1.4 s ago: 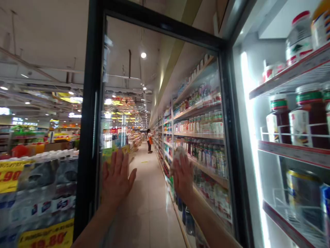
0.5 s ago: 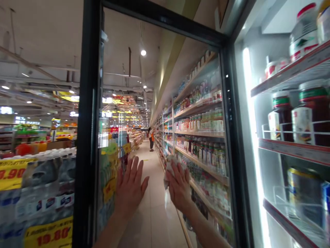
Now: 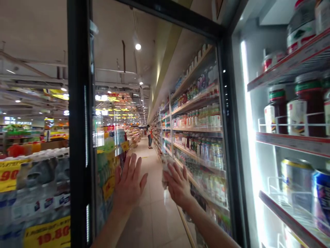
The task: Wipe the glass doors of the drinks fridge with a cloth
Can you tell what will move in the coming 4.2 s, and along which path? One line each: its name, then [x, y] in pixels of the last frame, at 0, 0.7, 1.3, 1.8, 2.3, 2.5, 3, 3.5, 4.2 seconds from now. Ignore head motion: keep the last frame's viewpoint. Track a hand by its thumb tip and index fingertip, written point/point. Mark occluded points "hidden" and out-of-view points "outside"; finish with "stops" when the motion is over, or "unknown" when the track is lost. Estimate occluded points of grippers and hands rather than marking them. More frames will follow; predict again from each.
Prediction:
small whitish cloth: [168, 170] [197, 161] [187, 168] [185, 147] [208, 134] [197, 127] [167, 125] [147, 130] [156, 126]
glass fridge door: [157, 143] [159, 143] [159, 143] [159, 142] [160, 142] [160, 143] [159, 143] [162, 145] [166, 155]
left hand: [144, 172]/[141, 158] [145, 172]/[141, 158] [144, 171]/[141, 158] [145, 172]/[141, 158] [142, 172]/[141, 158] [143, 172]/[141, 158] [143, 171]/[140, 157] [139, 177]/[140, 162] [122, 163]/[118, 145]
right hand: [175, 179]/[169, 168] [190, 175]/[190, 163] [190, 176]/[188, 165] [185, 161]/[182, 149] [202, 138]/[205, 127] [194, 137]/[196, 125] [173, 134]/[169, 122] [152, 136]/[146, 125] [151, 149]/[146, 136]

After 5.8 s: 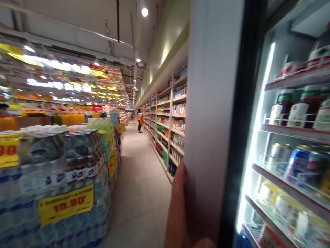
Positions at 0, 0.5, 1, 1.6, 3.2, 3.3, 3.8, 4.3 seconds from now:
small whitish cloth: hidden hidden [250, 114] [313, 116] outside outside outside outside
glass fridge door: [219, 141] outside [319, 148] stops

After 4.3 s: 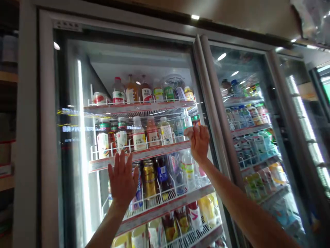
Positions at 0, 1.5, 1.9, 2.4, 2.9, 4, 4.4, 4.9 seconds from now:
small whitish cloth: [192, 132] [132, 126] [171, 121] [150, 108] [146, 112] [146, 126] [120, 126] [146, 130]
left hand: [135, 167]/[131, 153] [155, 126]/[150, 113] [180, 127]/[182, 119] [172, 117]/[171, 108] [167, 122]/[166, 112] [156, 134]/[155, 121] [142, 127]/[136, 116] [153, 137]/[154, 125]
right hand: [189, 141]/[189, 131] [197, 150]/[194, 139] [202, 146]/[206, 134] [202, 147]/[206, 135] [201, 146]/[205, 134] [178, 136]/[174, 125] stops

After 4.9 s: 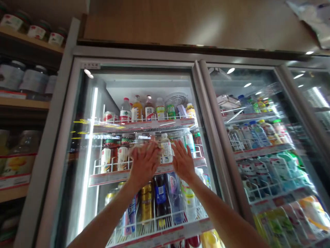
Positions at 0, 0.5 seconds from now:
small whitish cloth: [142, 149] [137, 157]
left hand: [148, 157]/[149, 145] [148, 166]/[149, 153]

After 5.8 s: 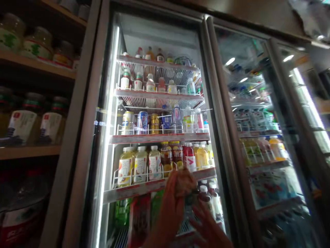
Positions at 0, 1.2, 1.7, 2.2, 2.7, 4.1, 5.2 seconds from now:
small whitish cloth: [185, 183] [200, 142] [192, 144] [208, 147] [172, 148] [156, 149] [120, 162]
left hand: [175, 193]/[175, 171] [152, 165]/[151, 151] [156, 165]/[152, 151] [157, 165]/[152, 151] [154, 169]/[150, 155] [159, 155]/[159, 143] [132, 161]/[126, 148]

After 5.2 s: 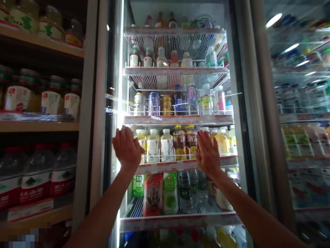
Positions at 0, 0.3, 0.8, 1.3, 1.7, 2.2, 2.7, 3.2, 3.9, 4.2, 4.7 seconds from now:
small whitish cloth: [129, 140] [125, 136] [114, 141] [145, 137] [137, 141] [144, 138] [139, 143] [179, 144] [215, 142] [194, 143] [201, 140]
left hand: [141, 140]/[135, 127] [141, 137]/[136, 125] [130, 139]/[123, 129] [152, 142]/[150, 129] [147, 144]/[142, 131] [154, 142]/[150, 129] [145, 150]/[141, 136] [184, 151]/[188, 137] [168, 160]/[161, 145] stops
right hand: [196, 149]/[198, 135] [196, 149]/[198, 134] [197, 150]/[199, 136] [197, 150]/[199, 136] [198, 152]/[200, 138] [202, 155]/[204, 140] [202, 154]/[202, 140] [204, 156]/[204, 141] [209, 151]/[208, 137] [194, 154]/[196, 141] [202, 150]/[204, 136]

